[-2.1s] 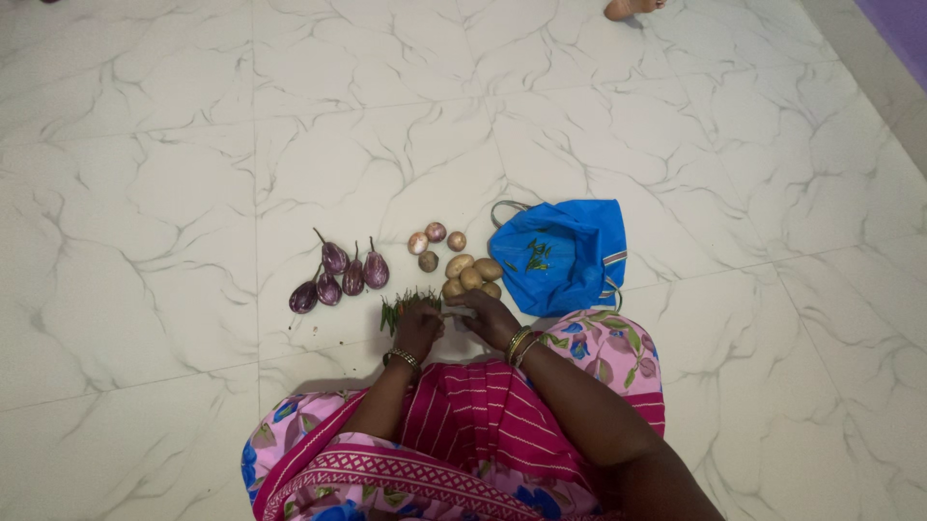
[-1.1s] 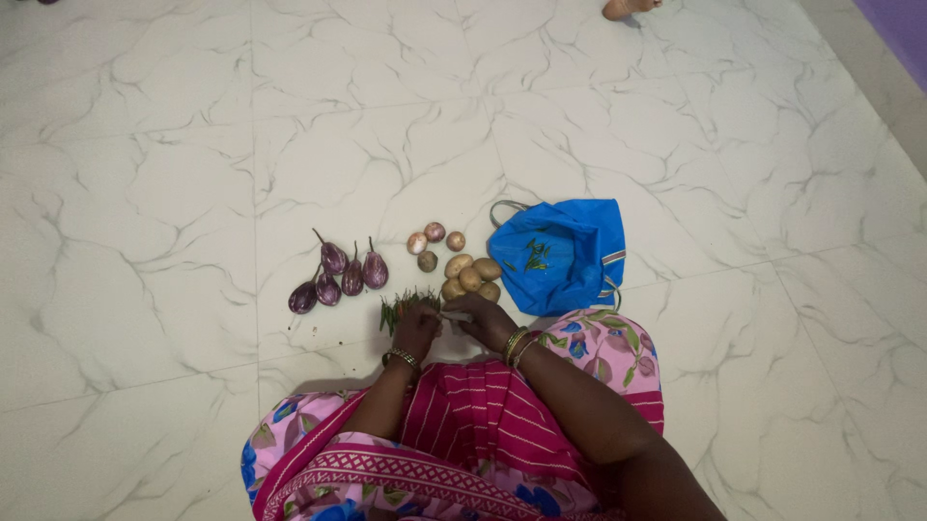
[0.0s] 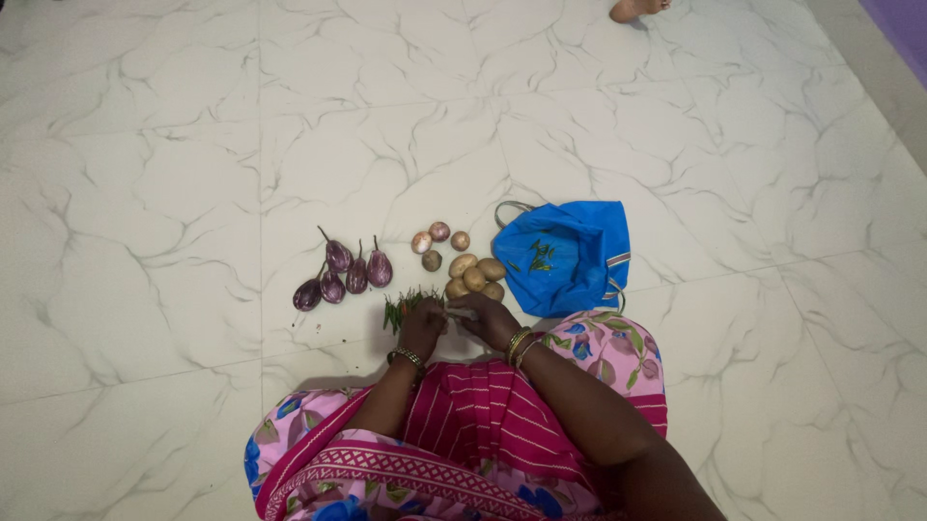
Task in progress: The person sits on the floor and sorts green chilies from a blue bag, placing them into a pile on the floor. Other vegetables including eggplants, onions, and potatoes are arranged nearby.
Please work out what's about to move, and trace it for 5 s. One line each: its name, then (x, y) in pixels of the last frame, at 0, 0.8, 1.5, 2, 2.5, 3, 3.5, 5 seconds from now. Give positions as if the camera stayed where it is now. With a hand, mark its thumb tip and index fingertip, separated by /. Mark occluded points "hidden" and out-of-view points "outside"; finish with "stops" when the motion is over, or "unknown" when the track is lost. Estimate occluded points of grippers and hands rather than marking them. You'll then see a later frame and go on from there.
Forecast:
small translucent plastic pouch: (458, 317) (467, 308) (515, 273) (534, 257) (532, 264) (530, 271) (553, 258) (463, 334)
left hand: (444, 315)/(442, 317) (394, 297)/(386, 296) (401, 300)/(390, 305) (411, 292)/(405, 295) (435, 338)/(426, 341) (461, 335)/(455, 328) (459, 336)/(455, 329) (446, 317)/(444, 328)
right hand: (463, 323)/(453, 304) (460, 315)/(461, 301) (517, 274)/(512, 259) (533, 262)/(529, 257) (513, 273)/(509, 266) (532, 274)/(525, 258) (542, 259)/(542, 251) (479, 337)/(456, 316)

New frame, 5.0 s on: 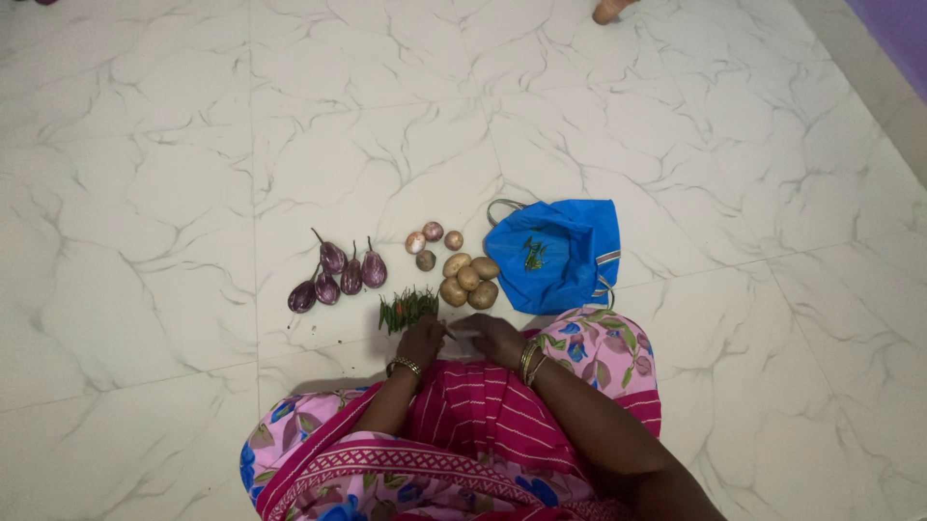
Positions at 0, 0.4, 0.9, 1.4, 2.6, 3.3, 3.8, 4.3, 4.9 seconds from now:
left hand: (443, 322)/(441, 332) (459, 332)/(456, 338) (447, 322)/(445, 323) stops
right hand: (476, 342)/(453, 321) (462, 332)/(459, 309) (466, 329)/(455, 307) (465, 323)/(462, 309) (461, 331)/(452, 310) stops

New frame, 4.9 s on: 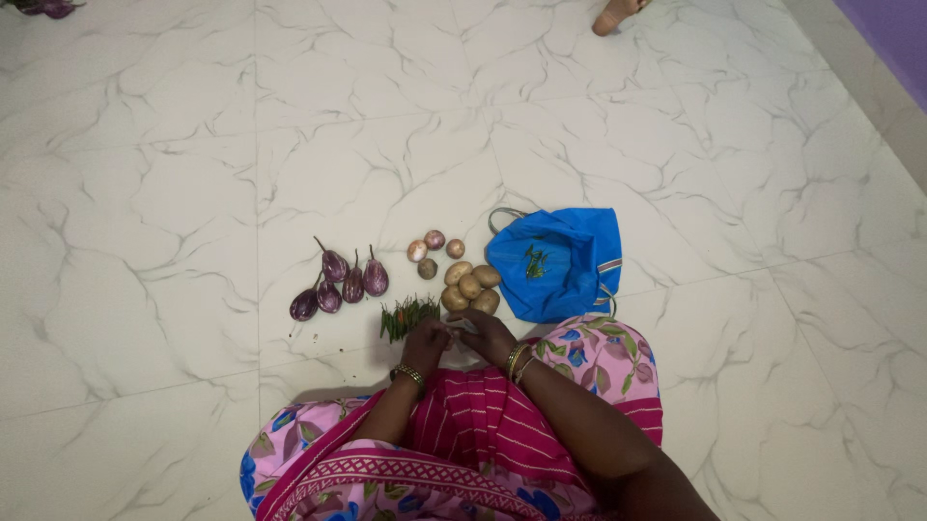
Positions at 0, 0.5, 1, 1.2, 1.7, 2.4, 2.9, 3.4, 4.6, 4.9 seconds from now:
small translucent plastic pouch: (458, 340) (458, 342) (459, 340) (457, 341) (461, 337) (458, 338) (459, 337) (458, 334) (467, 321) (459, 329)
left hand: (448, 329)/(445, 332) (448, 332)/(446, 332) (445, 330)/(443, 333) (445, 331)/(444, 334) (446, 331)/(444, 333) (446, 329)/(446, 332) (444, 328)/(446, 330) (447, 327)/(448, 329) (446, 328)/(437, 319) (477, 383)/(466, 385)

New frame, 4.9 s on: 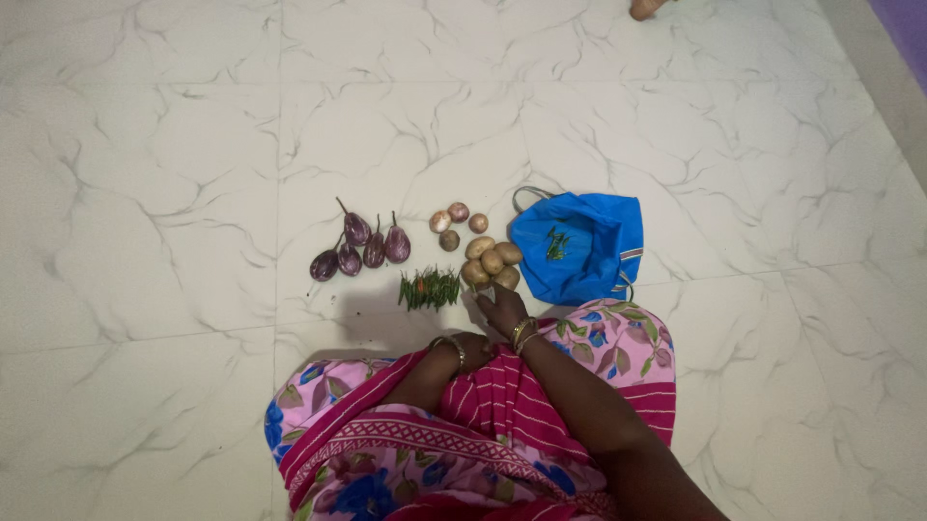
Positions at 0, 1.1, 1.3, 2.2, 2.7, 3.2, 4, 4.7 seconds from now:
small translucent plastic pouch: (481, 300) (566, 247) (611, 254) (554, 234) (553, 243) (559, 242) (569, 239) (496, 264)
left hand: (493, 355)/(481, 356) (496, 350)/(483, 359) (495, 348)/(485, 351) (498, 343)/(482, 352) (493, 344)/(481, 346) (494, 344)/(481, 347) (495, 322)/(492, 317) (488, 265)/(493, 239)
right hand: (477, 296)/(481, 287) (562, 246)/(560, 234) (601, 238)/(598, 234) (550, 227)/(553, 216) (551, 235)/(554, 233) (542, 247)/(545, 235) (567, 232)/(562, 219) (509, 298)/(497, 286)

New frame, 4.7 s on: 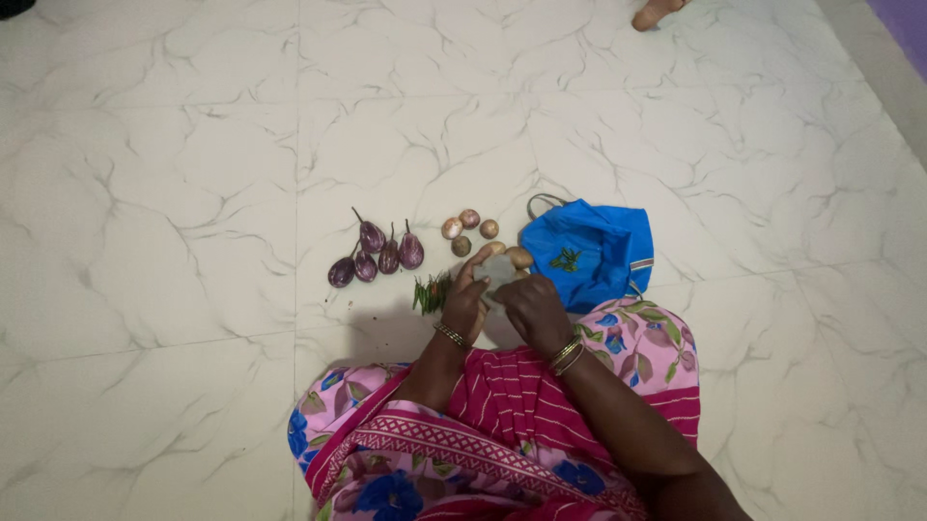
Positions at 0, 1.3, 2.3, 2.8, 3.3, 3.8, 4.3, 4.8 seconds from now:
small translucent plastic pouch: (495, 275) (558, 256) (525, 277) (490, 308) (504, 301) (482, 312) (495, 318) (494, 316)
left hand: (487, 277)/(492, 250) (490, 334)/(490, 321) (480, 313)/(475, 303) (482, 317)/(475, 314) (474, 312)/(472, 308) stops
right hand: (508, 310)/(496, 297) (559, 260)/(555, 252) (524, 277)/(523, 275) (490, 307)/(489, 309) (504, 309)/(519, 267) (490, 324)/(482, 302) (497, 311)/(497, 303) (494, 313)/(494, 299)

